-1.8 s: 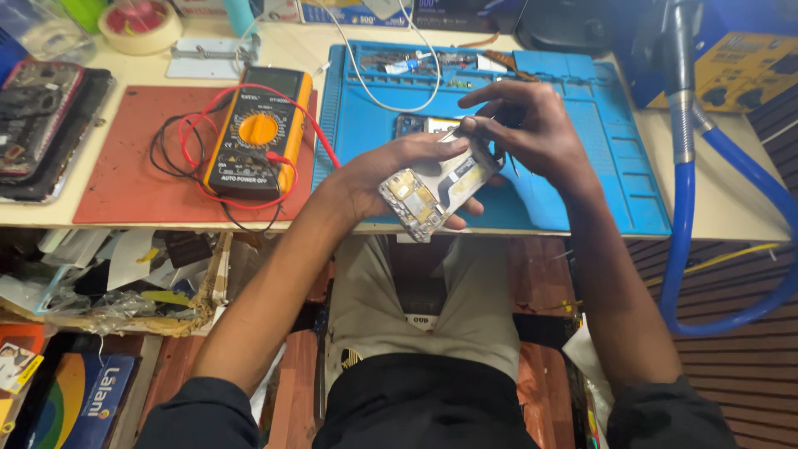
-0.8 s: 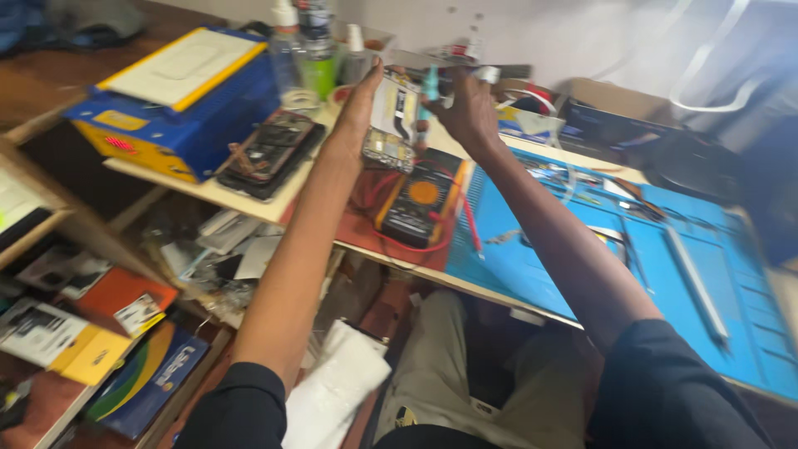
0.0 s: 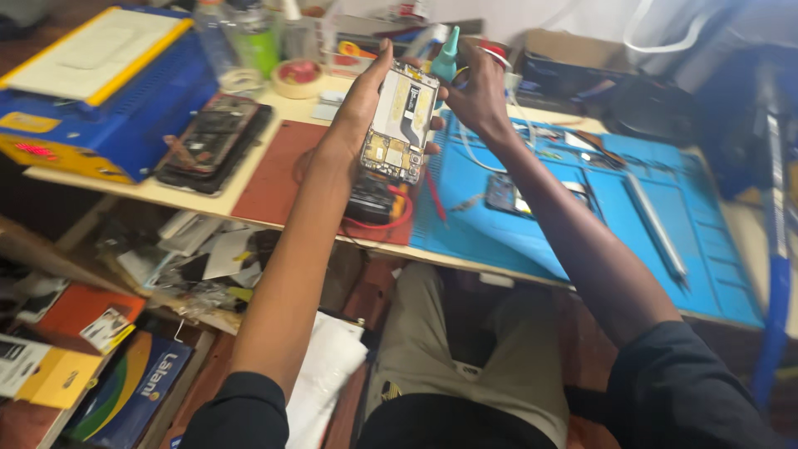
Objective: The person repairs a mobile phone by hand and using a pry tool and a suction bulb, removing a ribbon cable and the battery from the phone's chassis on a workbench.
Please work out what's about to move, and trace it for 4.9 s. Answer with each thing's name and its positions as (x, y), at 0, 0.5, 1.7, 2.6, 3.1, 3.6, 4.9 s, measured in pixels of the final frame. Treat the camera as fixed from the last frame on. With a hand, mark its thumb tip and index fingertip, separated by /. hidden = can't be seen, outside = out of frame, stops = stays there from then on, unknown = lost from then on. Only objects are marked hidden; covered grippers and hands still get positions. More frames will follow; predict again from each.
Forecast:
opened phone chassis: (400, 125) (513, 193) (500, 215) stops
teal squeeze bottle with nozzle: (445, 60) (603, 115) (578, 160) (574, 163) (573, 163) (577, 162) (635, 163)
left hand: (382, 42)/(424, 65) (521, 115)/(553, 140) (502, 147)/(527, 162) (504, 150)/(532, 169) (503, 149)/(533, 166) (505, 150)/(538, 169) (512, 152)/(534, 171)
right hand: (431, 77)/(444, 47) (583, 115)/(598, 91) (572, 178)/(574, 151) (569, 179)/(574, 150) (566, 180)/(571, 152) (572, 172)/(578, 146) (608, 175)/(650, 153)

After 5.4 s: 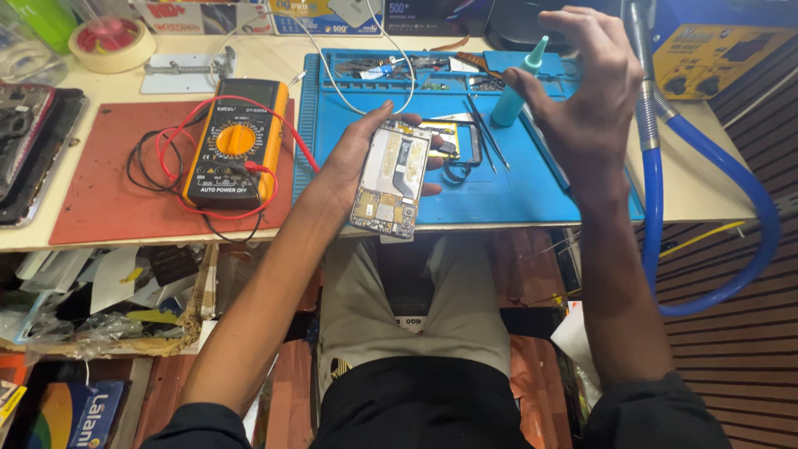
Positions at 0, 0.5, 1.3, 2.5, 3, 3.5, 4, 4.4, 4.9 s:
black tweezers-like pry tool: (489, 132) hidden hidden (482, 121) (474, 88) (467, 97) (460, 95) stops
left hand: (390, 100)/(420, 119) (377, 95)/(421, 119) (361, 84)/(430, 119) (385, 104)/(424, 122) stops
right hand: (504, 74)/(547, 25) (454, 116)/(459, 99) (468, 126)/(465, 120) (507, 149)/(506, 136) (465, 108)/(463, 89) (444, 114)/(445, 98) (431, 111)/(444, 95) (432, 114)/(443, 96) (428, 115)/(439, 112)

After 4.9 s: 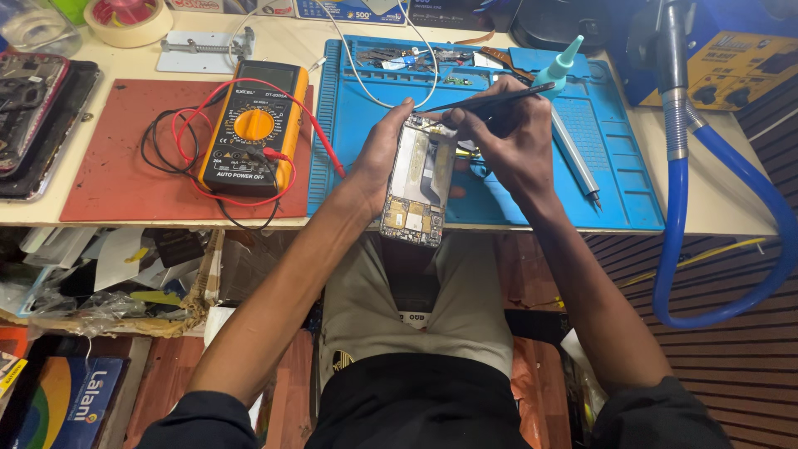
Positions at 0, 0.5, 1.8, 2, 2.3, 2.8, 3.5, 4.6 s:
black tweezers-like pry tool: (490, 99) (489, 101) (499, 105) (498, 106) (498, 107) (496, 109) (495, 118) (509, 112)
left hand: (409, 98)/(455, 116) (404, 99)/(456, 112) (412, 100)/(456, 122) (410, 98)/(454, 125) (409, 99)/(449, 118) (405, 101)/(453, 117) (400, 98)/(451, 100) (398, 91)/(447, 103)
right hand: (457, 113)/(467, 111) (457, 111)/(472, 112) (458, 120)/(472, 114) (463, 122)/(475, 118) (460, 122)/(473, 117) (457, 121)/(471, 118) (451, 123)/(474, 128) (468, 103)/(490, 91)

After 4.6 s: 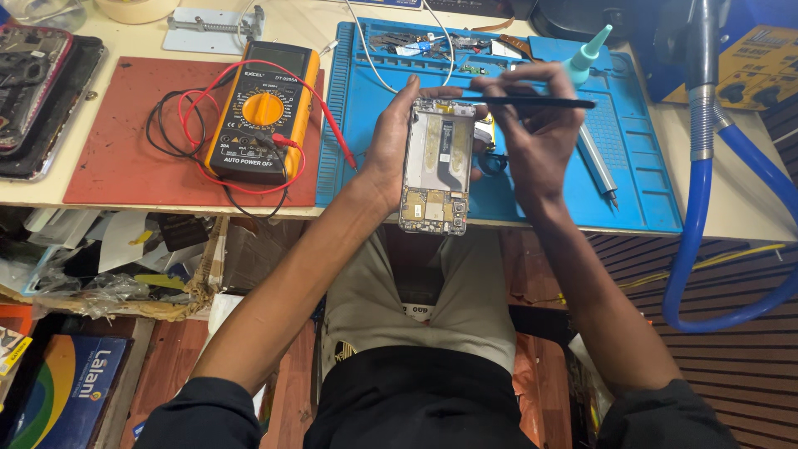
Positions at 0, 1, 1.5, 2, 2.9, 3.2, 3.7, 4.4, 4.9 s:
black tweezers-like pry tool: (526, 101) (519, 121) (546, 130) (546, 130) (546, 130) (546, 130) (546, 130) (546, 130) hidden
small black phone component: hidden (409, 106) (418, 117) (472, 78) (445, 118) (439, 125) (442, 130) (440, 124) (436, 124)
left hand: (412, 75)/(461, 90) (406, 73)/(452, 86) (406, 75)/(452, 92) (404, 67)/(454, 86) (408, 69)/(456, 93) (404, 66)/(453, 92) (409, 60)/(460, 89) (398, 59)/(452, 87) (398, 62)/(453, 91)
right hand: (485, 90)/(509, 78) (526, 100)/(524, 98) (426, 129)/(422, 106) (486, 88)/(473, 76) (464, 124)/(457, 109) (453, 132)/(447, 115) (457, 137)/(447, 118) (451, 130)/(447, 111) (447, 134)/(443, 114)

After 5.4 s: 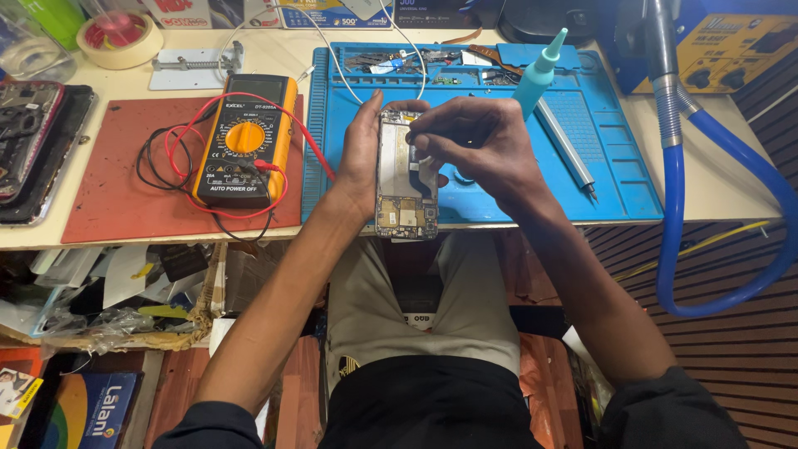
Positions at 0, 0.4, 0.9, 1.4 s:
opened phone chassis: (407, 175) (387, 158) (394, 150) (404, 154)
small black phone component: (411, 138) (454, 117) (451, 123) hidden
left hand: (375, 90)/(427, 108) (352, 84)/(394, 86) (347, 77)/(412, 95) (349, 76)/(428, 86)
right hand: (420, 144)/(415, 128) (464, 121)/(459, 110) (457, 125)/(455, 115) (466, 115)/(456, 104)

